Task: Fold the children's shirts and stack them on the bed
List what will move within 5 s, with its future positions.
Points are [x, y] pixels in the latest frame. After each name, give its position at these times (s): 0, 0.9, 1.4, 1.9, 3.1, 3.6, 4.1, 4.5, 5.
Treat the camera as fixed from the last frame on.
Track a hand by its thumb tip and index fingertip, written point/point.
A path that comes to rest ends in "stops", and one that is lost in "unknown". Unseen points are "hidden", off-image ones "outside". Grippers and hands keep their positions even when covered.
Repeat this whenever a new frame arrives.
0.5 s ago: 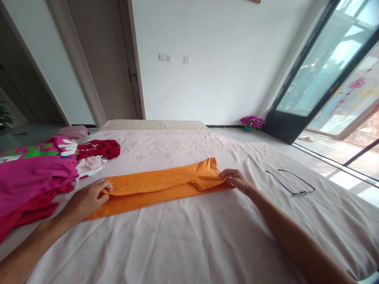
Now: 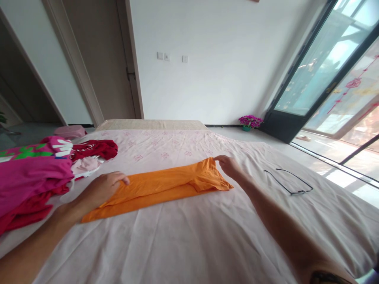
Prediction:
right hand: [220, 163]/[213, 161] [198, 172]/[198, 164] [203, 171]/[202, 163] [218, 165]/[214, 164] [219, 178]/[225, 182] [214, 175]/[215, 171] [218, 173]/[214, 171] [220, 180]/[217, 175] [210, 181]/[209, 182]

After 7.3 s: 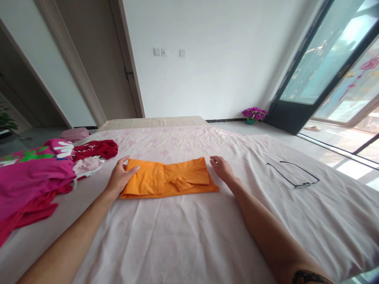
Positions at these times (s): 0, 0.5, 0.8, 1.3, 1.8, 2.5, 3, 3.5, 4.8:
orange children's T-shirt: [168, 178] [165, 181] [165, 181] [165, 181] [157, 182] [169, 176] [178, 180] [180, 180] [147, 178]
left hand: [139, 168]/[130, 159] [138, 182]/[136, 171] [145, 182]/[145, 169] [133, 177]/[130, 167] [126, 183]/[128, 178] [156, 162]/[155, 153] [172, 163]/[173, 159] [178, 180]/[177, 169] [142, 179]/[142, 170]
right hand: [212, 161]/[211, 159] [209, 166]/[205, 163] [208, 167]/[205, 164] [209, 167]/[205, 165] [184, 173]/[179, 165] [162, 182]/[160, 182] [178, 167]/[179, 166] [183, 172]/[181, 161] [196, 173]/[191, 168]

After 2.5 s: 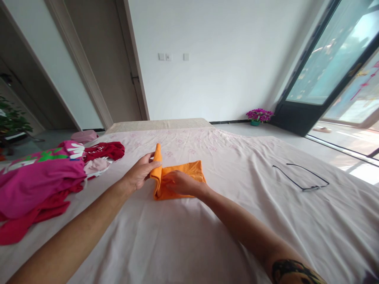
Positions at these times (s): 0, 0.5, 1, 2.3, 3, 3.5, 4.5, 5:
orange children's T-shirt: [174, 177] [182, 181] [184, 181] [153, 179] [147, 179] stops
left hand: [162, 163]/[160, 155] [177, 164]/[178, 160] [183, 181]/[182, 170] [148, 179]/[147, 170] [158, 190]/[157, 184] [153, 184]/[155, 183] [155, 185]/[154, 186] [148, 180]/[148, 179]
right hand: [168, 182]/[166, 182] [182, 168]/[183, 167] [187, 174]/[186, 163] [200, 174]/[195, 169] [191, 185]/[185, 181] [173, 189]/[170, 190] [174, 165]/[175, 163] [166, 168]/[165, 166]

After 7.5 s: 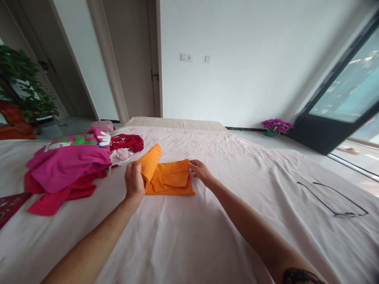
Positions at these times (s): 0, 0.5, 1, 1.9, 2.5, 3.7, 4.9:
orange children's T-shirt: [165, 177] [147, 178] [170, 177] [176, 180] [181, 180] [170, 178] [198, 178]
right hand: [189, 164]/[187, 164] [181, 170]/[188, 165] [199, 166]/[197, 161] [213, 171]/[209, 168] [213, 171]/[208, 168] [178, 184]/[178, 180] [205, 170]/[203, 164]

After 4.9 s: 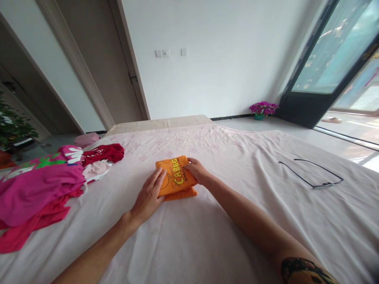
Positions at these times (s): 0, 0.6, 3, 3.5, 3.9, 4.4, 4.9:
orange children's T-shirt: [176, 177] [150, 184] [161, 180] [160, 181] [161, 178] [179, 177] [183, 177]
left hand: [159, 193]/[166, 171] [115, 194]/[112, 176] [102, 183]/[101, 185] [108, 186]/[104, 186] [109, 169]/[109, 168] [166, 172]/[166, 170] [174, 171]/[175, 170]
right hand: [183, 167]/[181, 162] [153, 161]/[151, 158] [208, 162]/[211, 159] [144, 188]/[146, 173] [140, 195]/[140, 181] [194, 168]/[187, 164] [193, 171]/[189, 167]

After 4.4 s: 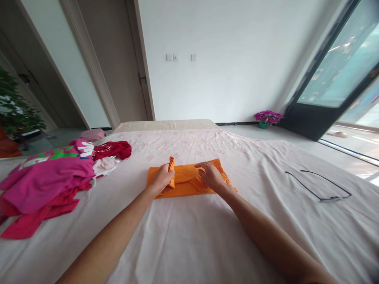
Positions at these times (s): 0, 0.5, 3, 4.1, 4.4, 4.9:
orange children's T-shirt: [187, 179] [191, 179] [185, 182] [207, 181] [208, 180] [206, 183]
left hand: [174, 173]/[174, 172] [182, 173]/[183, 172] [160, 181]/[157, 177] [215, 163]/[210, 155] [204, 166]/[204, 161] [207, 177]/[202, 167]
right hand: [202, 171]/[195, 167] [201, 175]/[196, 171] [188, 181]/[185, 171] [212, 155]/[203, 163] [210, 167]/[206, 164] [209, 172]/[207, 162]

